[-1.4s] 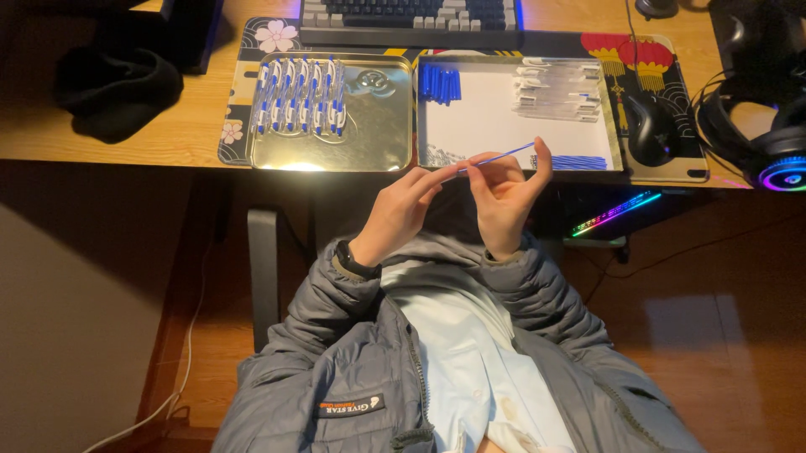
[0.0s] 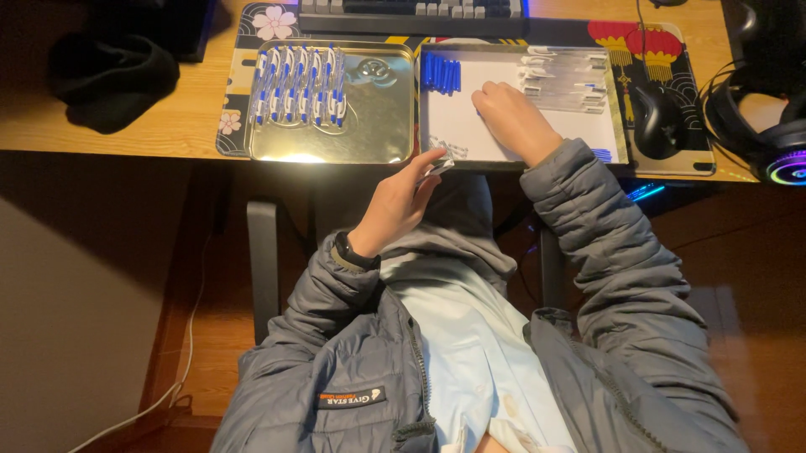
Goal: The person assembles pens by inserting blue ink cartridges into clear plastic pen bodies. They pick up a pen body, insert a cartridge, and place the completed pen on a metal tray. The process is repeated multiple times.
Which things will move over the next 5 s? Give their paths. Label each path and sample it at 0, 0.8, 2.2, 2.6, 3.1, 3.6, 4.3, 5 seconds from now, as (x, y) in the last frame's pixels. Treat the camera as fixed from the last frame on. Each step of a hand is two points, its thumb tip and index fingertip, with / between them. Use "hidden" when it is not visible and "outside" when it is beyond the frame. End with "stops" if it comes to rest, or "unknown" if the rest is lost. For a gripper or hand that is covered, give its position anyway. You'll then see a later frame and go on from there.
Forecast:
clear plastic pen body: (431, 172) (417, 183) (412, 179) (412, 180) (421, 180) (439, 176) (446, 178) (450, 185)
short blue pen plunger: hidden (442, 160) (440, 160) (439, 162) (444, 167) (466, 175) (471, 177) hidden
left hand: (435, 181)/(441, 154) (436, 178)/(436, 163) (434, 172)/(435, 163) (435, 174)/(436, 162) (443, 188)/(434, 150) (427, 175)/(434, 170) (438, 181)/(444, 172) (442, 183)/(446, 181)
right hand: (489, 107)/(489, 114) (447, 149)/(446, 139) (448, 159)/(452, 147) (445, 161)/(447, 149) (447, 170)/(448, 163) (470, 179)/(468, 171) (476, 178)/(475, 170) (478, 182)/(469, 180)

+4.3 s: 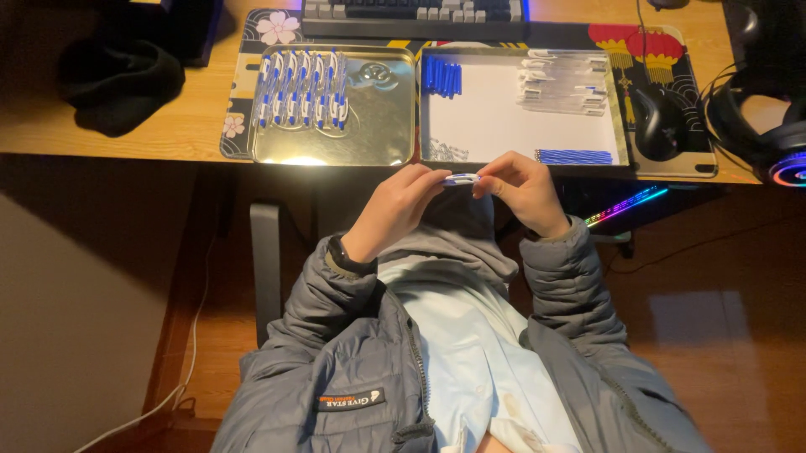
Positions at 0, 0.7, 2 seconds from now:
clear plastic pen body: (448, 181) (453, 188) (382, 106)
left hand: (441, 184)/(447, 176) (444, 186)/(449, 184) (376, 117)/(378, 115)
right hand: (479, 181)/(478, 173) (481, 185)/(472, 183) (502, 160)/(483, 169)

